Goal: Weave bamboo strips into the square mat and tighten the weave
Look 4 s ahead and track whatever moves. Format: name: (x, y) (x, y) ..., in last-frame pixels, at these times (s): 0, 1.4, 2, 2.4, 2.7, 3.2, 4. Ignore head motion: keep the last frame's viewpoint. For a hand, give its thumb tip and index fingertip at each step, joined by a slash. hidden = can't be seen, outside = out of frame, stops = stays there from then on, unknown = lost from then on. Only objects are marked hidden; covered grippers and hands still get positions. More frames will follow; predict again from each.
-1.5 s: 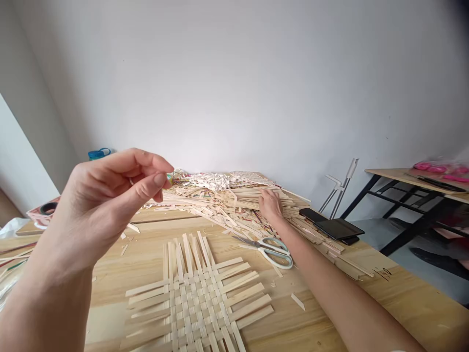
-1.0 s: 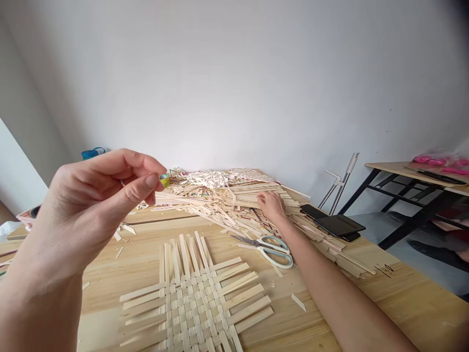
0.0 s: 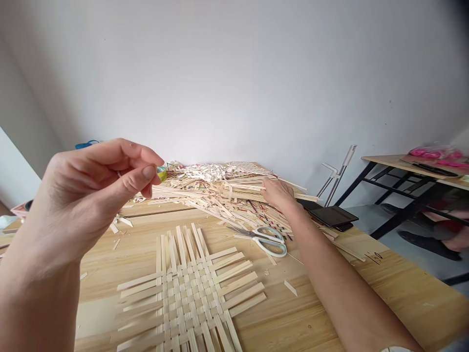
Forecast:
flat bamboo strip: hidden hidden hidden hidden (256, 206) (242, 195) hidden
right hand: (263, 190)/(262, 188) (248, 202)/(256, 207) (260, 192)/(257, 194) (261, 193)/(259, 193) (253, 200)/(256, 204) (235, 195)/(240, 201) (205, 240)/(219, 244)

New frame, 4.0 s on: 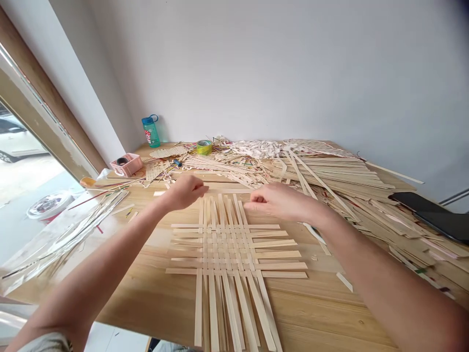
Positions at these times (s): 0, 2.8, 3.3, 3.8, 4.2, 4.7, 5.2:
woven bamboo mat: (228, 250) (221, 278) (220, 280) (224, 280) (226, 277) (232, 272) (234, 271)
flat bamboo strip: hidden (195, 197) (198, 197) (199, 198) (202, 208) (215, 216) (219, 221)
left hand: (206, 189)/(199, 200) (203, 229)/(195, 219) (204, 231)/(208, 221) (205, 232)/(204, 225) (211, 231)/(210, 218) (206, 229)/(207, 230) (211, 226)/(211, 230)
right hand: (246, 206)/(260, 214) (234, 227)/(227, 219) (230, 236)/(216, 224) (232, 229)/(221, 222) (230, 203)/(228, 198) (233, 220)/(240, 219) (240, 245)/(230, 246)

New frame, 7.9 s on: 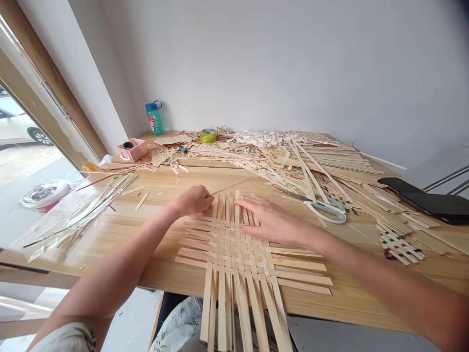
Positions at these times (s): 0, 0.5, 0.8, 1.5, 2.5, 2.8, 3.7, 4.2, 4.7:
woven bamboo mat: (238, 249) (238, 244) (242, 250) (243, 236) (243, 237) (243, 236) (242, 237) (246, 237) (253, 245)
flat bamboo strip: (216, 194) (210, 190) (203, 202) (204, 198) (180, 194) (173, 201) (177, 207) (171, 211) (173, 211)
left hand: (210, 200)/(209, 210) (212, 203)/(207, 207) (222, 212)/(211, 214) (219, 205)/(211, 206) (193, 193)/(186, 204) (184, 203)/(174, 208) (204, 201)/(198, 207) (201, 207)/(199, 210) (202, 210)/(202, 212)
right hand: (244, 225)/(233, 204) (234, 208)/(228, 193) (227, 215)/(224, 210) (222, 213)/(216, 210) (218, 214)/(217, 212) (218, 214)/(216, 210) (217, 215)/(216, 210) (233, 201)/(229, 195) (231, 208)/(228, 196)

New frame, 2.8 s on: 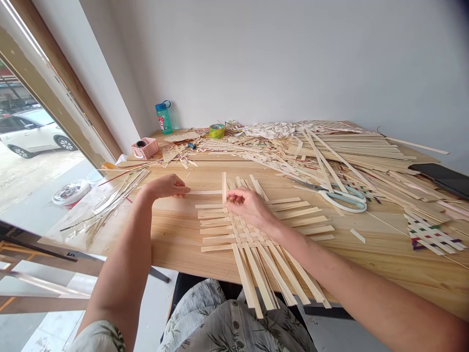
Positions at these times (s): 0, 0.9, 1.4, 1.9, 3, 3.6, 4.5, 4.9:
woven bamboo mat: (253, 225) (252, 226) (256, 227) (263, 234) stops
flat bamboo strip: (183, 193) (188, 198) (182, 201) (184, 201) (186, 200) (187, 202) (182, 203) (182, 203)
left hand: (194, 194)/(184, 200) (213, 191)/(207, 198) (211, 197)/(209, 200) (212, 200)/(212, 203) (215, 194)/(211, 196) (216, 200)/(213, 201) (211, 202)/(214, 206) (211, 202)/(215, 207)
right hand: (228, 205)/(226, 201) (226, 205)/(225, 201) (242, 191)/(238, 186) (240, 199)/(237, 187) (235, 200)/(235, 202) (233, 203)/(233, 198) (235, 189)/(229, 183) (232, 185)/(227, 188)

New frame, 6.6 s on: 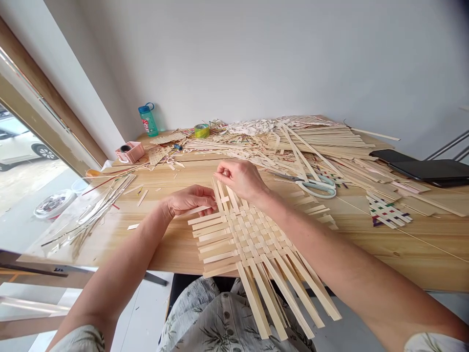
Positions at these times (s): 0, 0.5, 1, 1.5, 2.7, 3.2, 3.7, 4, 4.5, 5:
woven bamboo mat: (254, 233) (254, 231) (243, 214) (237, 223) (237, 227) stops
flat bamboo strip: (182, 213) (186, 212) (179, 203) (177, 193) (181, 197) stops
left hand: (219, 206)/(218, 207) (220, 198)/(218, 201) (218, 187)/(209, 190) (217, 188)/(212, 188) (219, 188)/(216, 194) (218, 188)/(217, 193) (218, 188)/(213, 192) (219, 188)/(212, 192) (222, 191)/(211, 196) (223, 184)/(208, 196)
right hand: (218, 173)/(221, 177) (218, 174)/(221, 178) (229, 160)/(235, 156) (249, 190)/(243, 182) (239, 194)/(228, 193) (241, 194)/(230, 193) unknown

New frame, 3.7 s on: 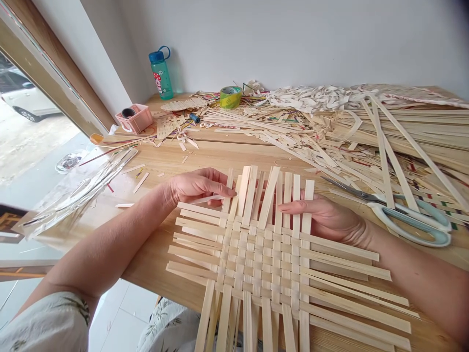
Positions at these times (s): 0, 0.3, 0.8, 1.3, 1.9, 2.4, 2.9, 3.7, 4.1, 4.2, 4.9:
flat bamboo strip: (181, 202) (180, 203) (184, 205) (184, 206) (182, 208) (183, 211) (182, 197) (187, 198) stops
left hand: (240, 198)/(230, 199) (240, 198)/(228, 199) (245, 204)/(225, 205) (250, 196)/(221, 205) (232, 190)/(227, 207) (222, 204)/(217, 212) (226, 203)/(224, 204) (230, 201)/(229, 200) (229, 202)/(227, 201) (230, 202)/(227, 201) (226, 204)/(223, 202)

